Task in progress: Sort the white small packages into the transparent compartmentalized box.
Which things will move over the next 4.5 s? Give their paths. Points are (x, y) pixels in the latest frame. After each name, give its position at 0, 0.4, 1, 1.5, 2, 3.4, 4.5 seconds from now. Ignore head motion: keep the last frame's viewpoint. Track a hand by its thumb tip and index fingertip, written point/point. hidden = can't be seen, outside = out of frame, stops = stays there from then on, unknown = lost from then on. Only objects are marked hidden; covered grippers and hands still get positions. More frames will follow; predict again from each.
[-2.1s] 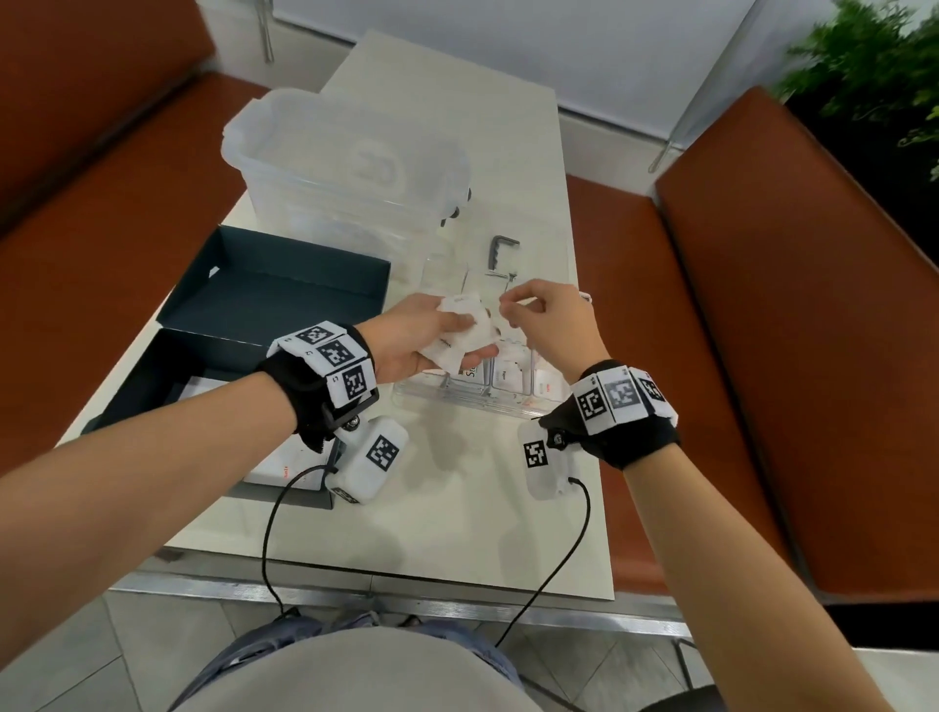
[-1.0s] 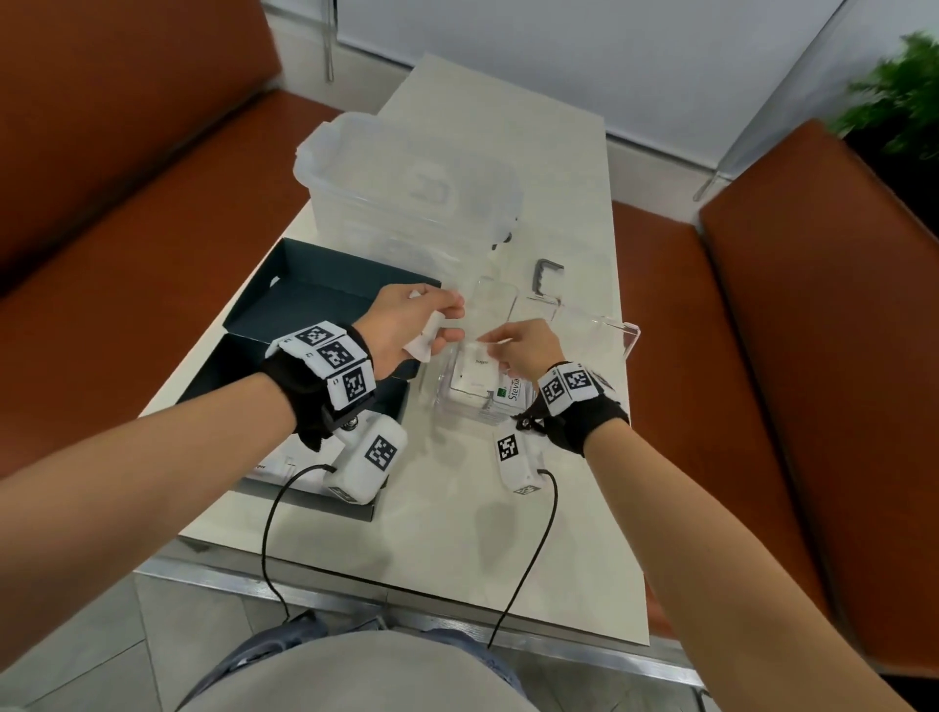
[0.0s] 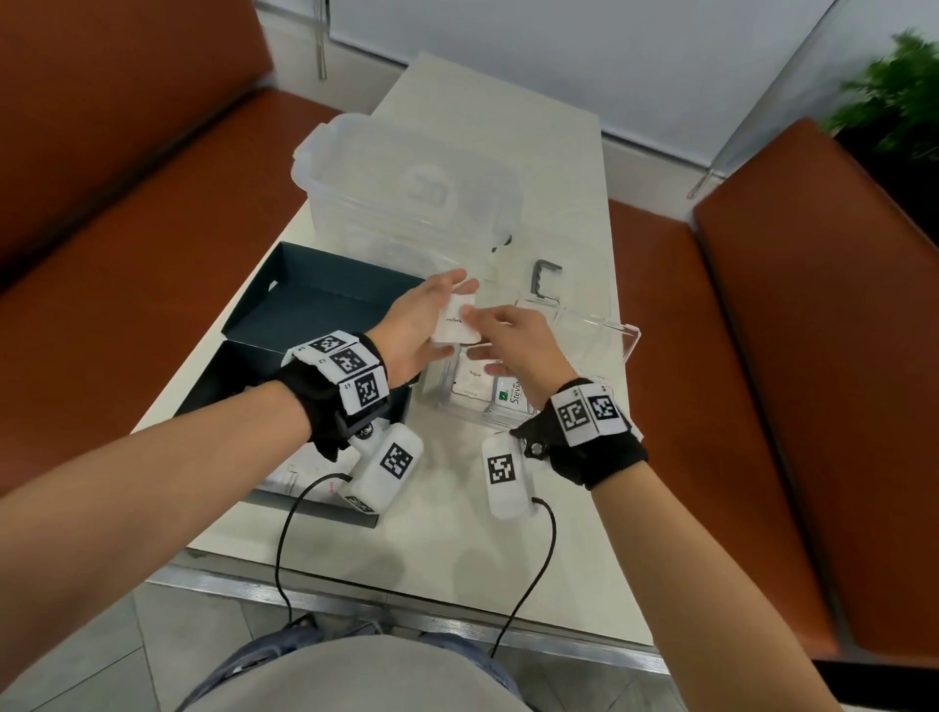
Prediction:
small white packet: (456, 319) (505, 302) (476, 375) (469, 379) hidden (473, 377) (473, 377)
left hand: (454, 280)/(472, 273) (471, 322)/(479, 318) (458, 351)/(466, 353) (461, 343)/(468, 348) (375, 322)/(384, 320) (207, 397)/(214, 366) (208, 400)/(213, 373)
right hand: (465, 308)/(468, 321) (509, 302)/(514, 297) (484, 361)/(485, 354) (478, 383)/(474, 368) (397, 353)/(393, 345) (334, 489)/(305, 464) (224, 459)/(231, 472)

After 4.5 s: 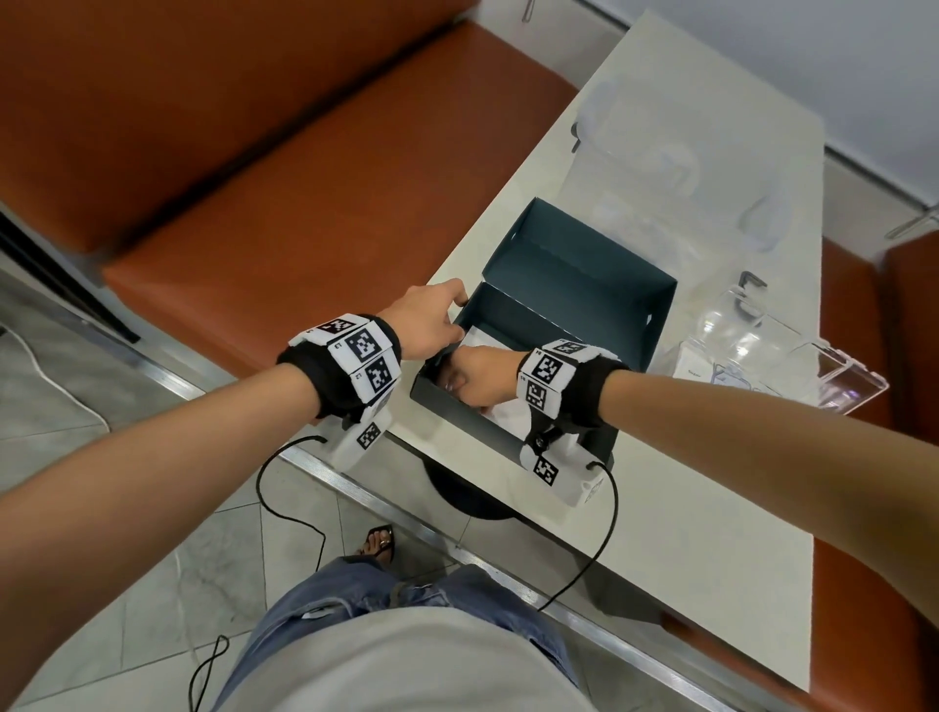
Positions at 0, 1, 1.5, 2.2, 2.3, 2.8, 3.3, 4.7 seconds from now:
small white packet: hidden (545, 375) (746, 357) (824, 365) (834, 365) (826, 398) (823, 401) hidden
small white packet: hidden hidden hidden hidden hidden (827, 384) (810, 374) (800, 394)
small white packet with red print: hidden hidden hidden hidden hidden (784, 359) (766, 347) (762, 392)
left hand: (461, 330)/(463, 305) (506, 276)/(496, 254) (759, 334)/(749, 359) (832, 378)/(832, 357) (844, 384)/(836, 354) (826, 393)/(810, 373) (789, 384)/(779, 356) (791, 374)/(783, 390)
right hand: (461, 386)/(459, 399) (528, 379)/(517, 375) (748, 356)/(759, 342) (843, 372)/(849, 359) (850, 372)/(865, 359) (840, 394)/(842, 385) (845, 396)/(841, 388) (792, 382)/(790, 378)

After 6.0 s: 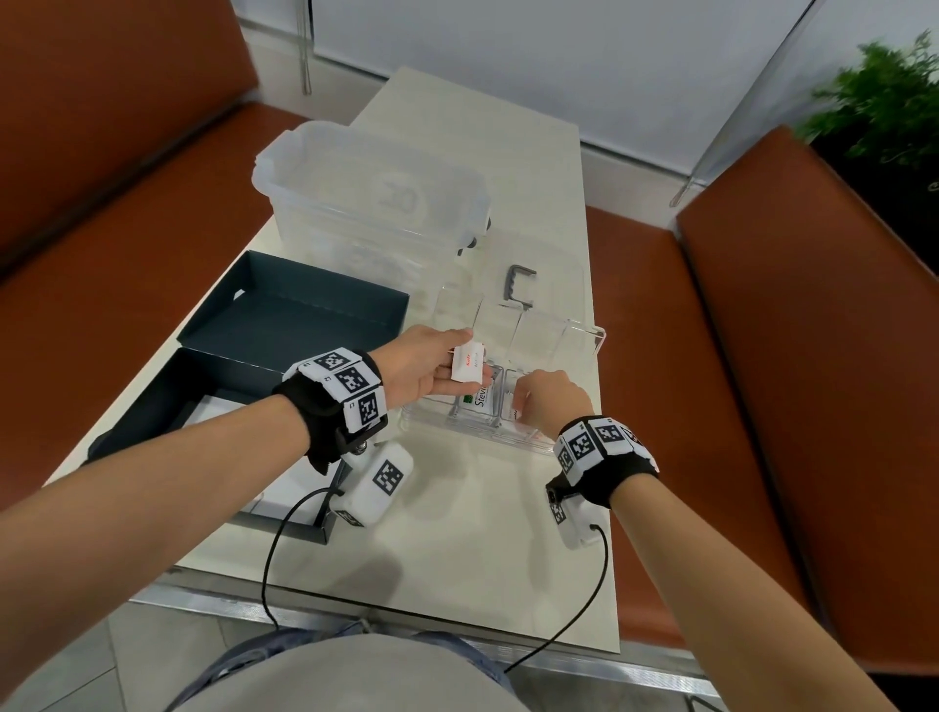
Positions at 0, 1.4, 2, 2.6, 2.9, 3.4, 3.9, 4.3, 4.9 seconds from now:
small white packet with red print: (468, 363) (560, 410) stops
left hand: (472, 336)/(480, 355) (534, 374)/(538, 368) (518, 369)/(527, 362) (317, 300)/(329, 295) (186, 385)/(166, 334) (158, 393)/(159, 372) stops
right hand: (529, 415)/(516, 411) (577, 398)/(567, 400) (572, 392)/(564, 391) (338, 361)/(332, 361) (279, 473)/(264, 456) (222, 480)/(206, 497) (234, 462)/(154, 447) (194, 469)/(189, 425) (198, 467)/(194, 445)

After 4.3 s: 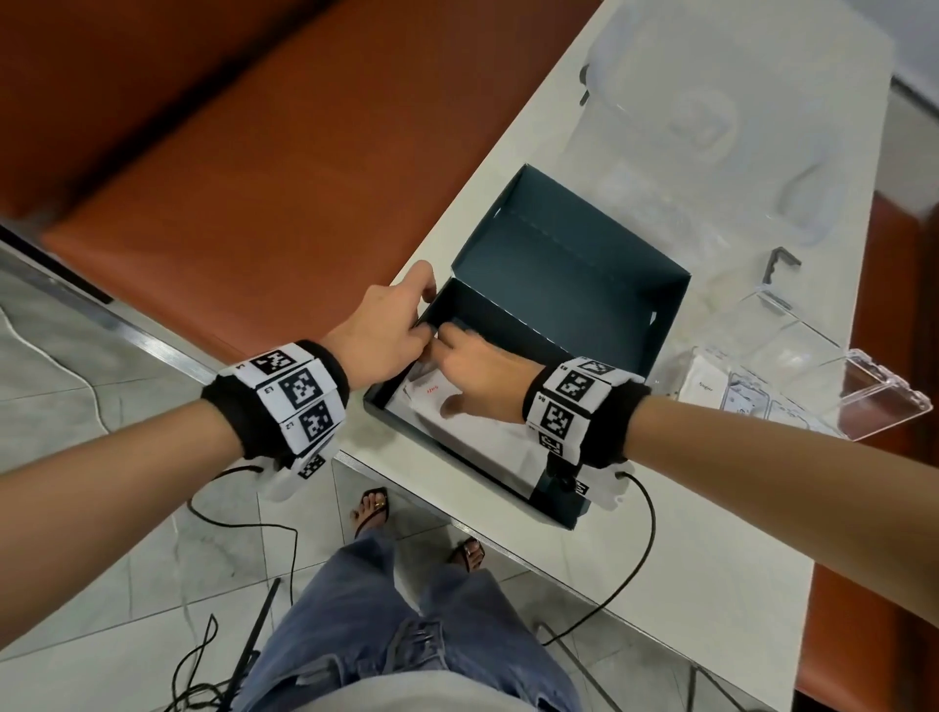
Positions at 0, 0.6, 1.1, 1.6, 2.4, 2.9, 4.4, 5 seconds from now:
small white packet with red print: (431, 391) (435, 391) (435, 378) (532, 340) (938, 405) (862, 451) (809, 469) (816, 471)
left hand: (420, 321)/(428, 296) (424, 323)/(428, 297) (426, 325)/(427, 298) (549, 250)/(527, 247) (934, 419)/(910, 392) (899, 437)/(891, 427) (859, 444)/(856, 428) (846, 387)/(849, 372)
right hand: (439, 407)/(433, 354) (441, 404)/(433, 376) (443, 411)/(446, 385) (527, 373)/(545, 359) outside (894, 462)/(892, 451) (800, 481)/(807, 473) outside/(933, 424)

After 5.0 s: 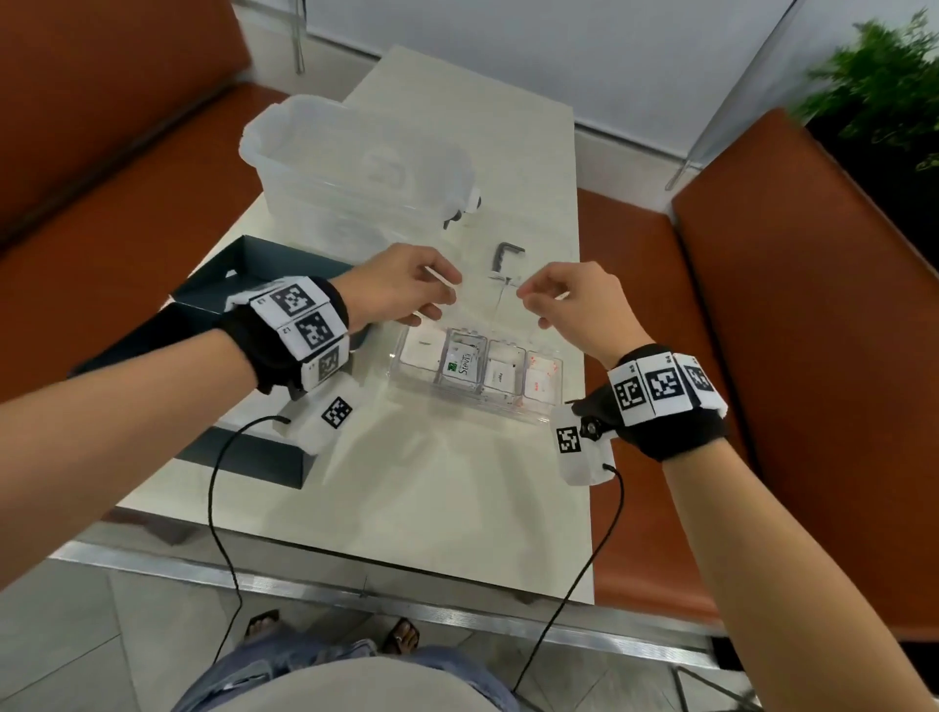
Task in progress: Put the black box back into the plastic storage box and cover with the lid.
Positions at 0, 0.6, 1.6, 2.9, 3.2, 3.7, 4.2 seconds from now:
black cardboard box: (227, 349) (240, 354) (251, 305) (284, 211) (371, 79) (385, 142) (386, 187)
left hand: (453, 289)/(460, 281) (175, 250)/(165, 239) (129, 266)/(164, 218) (173, 160)/(182, 152) (230, 34)/(264, 81) (283, 139)/(266, 133) (283, 150)/(263, 144)
right hand: (529, 293)/(520, 296) (337, 311)/(371, 298) (355, 312)/(372, 271) (319, 223)/(357, 194) (396, 55)/(452, 50) (397, 95)/(450, 117) (408, 175)/(411, 179)

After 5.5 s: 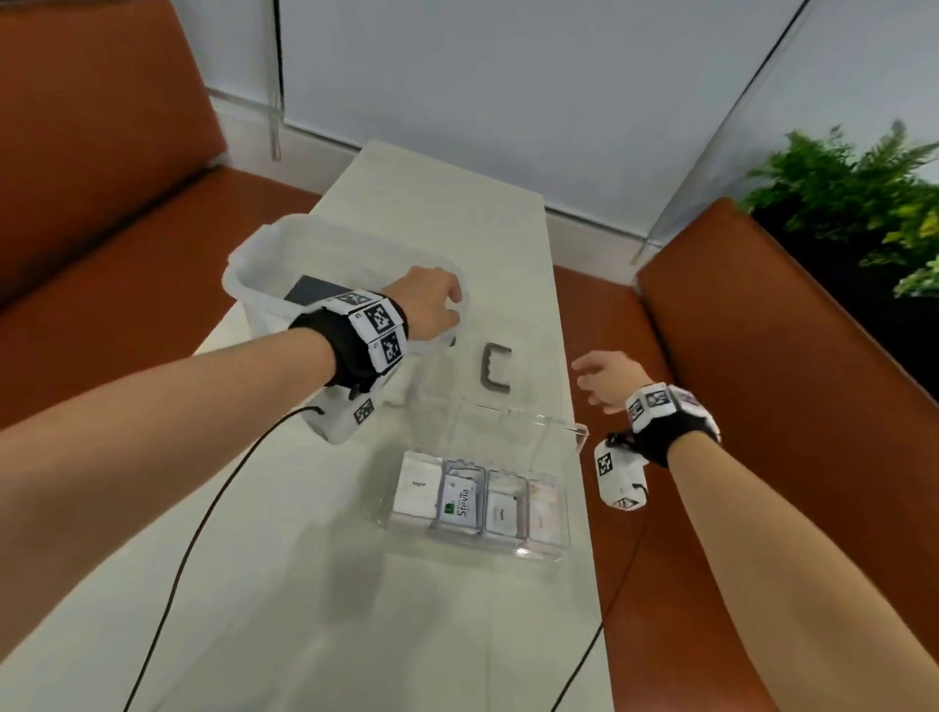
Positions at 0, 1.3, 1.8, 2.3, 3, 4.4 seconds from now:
clear plastic lid with gray handle: (496, 367) (533, 389) (620, 308) (519, 198) (375, 210) (366, 282)
left hand: (454, 313)/(454, 295) (457, 341)/(443, 321) (456, 343)/(440, 328) (364, 170)/(360, 187) (245, 196)/(253, 214) (256, 263)/(239, 289)
right hand: (584, 380)/(572, 369) (606, 440)/(617, 435) (697, 306)/(706, 286) (651, 146)/(673, 129) (445, 249)/(461, 258) (425, 311)/(446, 334)

